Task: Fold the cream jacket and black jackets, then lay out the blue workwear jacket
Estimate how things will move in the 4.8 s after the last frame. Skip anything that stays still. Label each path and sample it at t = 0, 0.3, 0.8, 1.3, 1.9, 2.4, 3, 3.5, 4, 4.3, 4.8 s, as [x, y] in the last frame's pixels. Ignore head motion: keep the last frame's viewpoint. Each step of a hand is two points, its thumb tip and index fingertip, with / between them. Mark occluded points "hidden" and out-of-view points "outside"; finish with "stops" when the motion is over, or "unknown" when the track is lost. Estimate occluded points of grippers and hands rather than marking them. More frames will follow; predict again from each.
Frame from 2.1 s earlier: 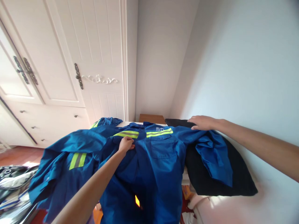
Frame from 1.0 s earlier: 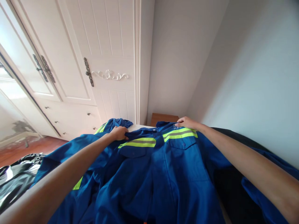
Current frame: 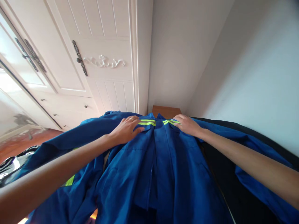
blue workwear jacket with reflective chest stripes: [158, 162] [158, 166] [157, 168] [157, 169] [156, 179] [158, 176] [157, 170] [160, 175] [161, 176] [161, 177] [164, 194]
left hand: [143, 128]/[142, 123] [146, 213]/[141, 213] outside outside unknown
right hand: [175, 124]/[173, 121] [182, 190]/[171, 180] [173, 223]/[152, 217] [169, 207]/[169, 212] outside outside [176, 212]/[171, 187] [182, 211]/[182, 208] outside outside outside

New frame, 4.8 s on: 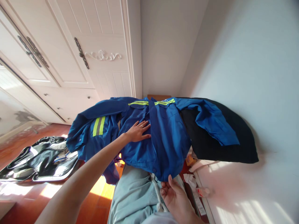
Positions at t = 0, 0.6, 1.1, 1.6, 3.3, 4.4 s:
blue workwear jacket with reflective chest stripes: [155, 133] [154, 133] [155, 135] [154, 133] [150, 129] [151, 122]
left hand: [150, 136]/[151, 125] [150, 140]/[153, 130] [151, 127]/[152, 118] [147, 119]/[145, 116] unknown
right hand: [169, 176]/[169, 178] [155, 172]/[157, 175] [153, 173]/[155, 174] [165, 180]/[156, 174] [158, 98]/[159, 99] [152, 98]/[151, 97]

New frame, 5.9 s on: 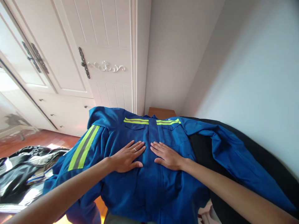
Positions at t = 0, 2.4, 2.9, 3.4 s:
blue workwear jacket with reflective chest stripes: [152, 159] [158, 164] [155, 162] [155, 170]
right hand: [153, 160]/[149, 146] outside/[221, 218] outside/[171, 222] outside

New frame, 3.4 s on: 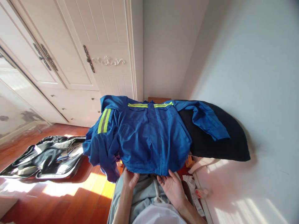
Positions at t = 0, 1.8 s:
left hand: [132, 163]/[132, 161] [123, 149]/[123, 148]
right hand: [168, 169]/[166, 168] [137, 125]/[134, 119]

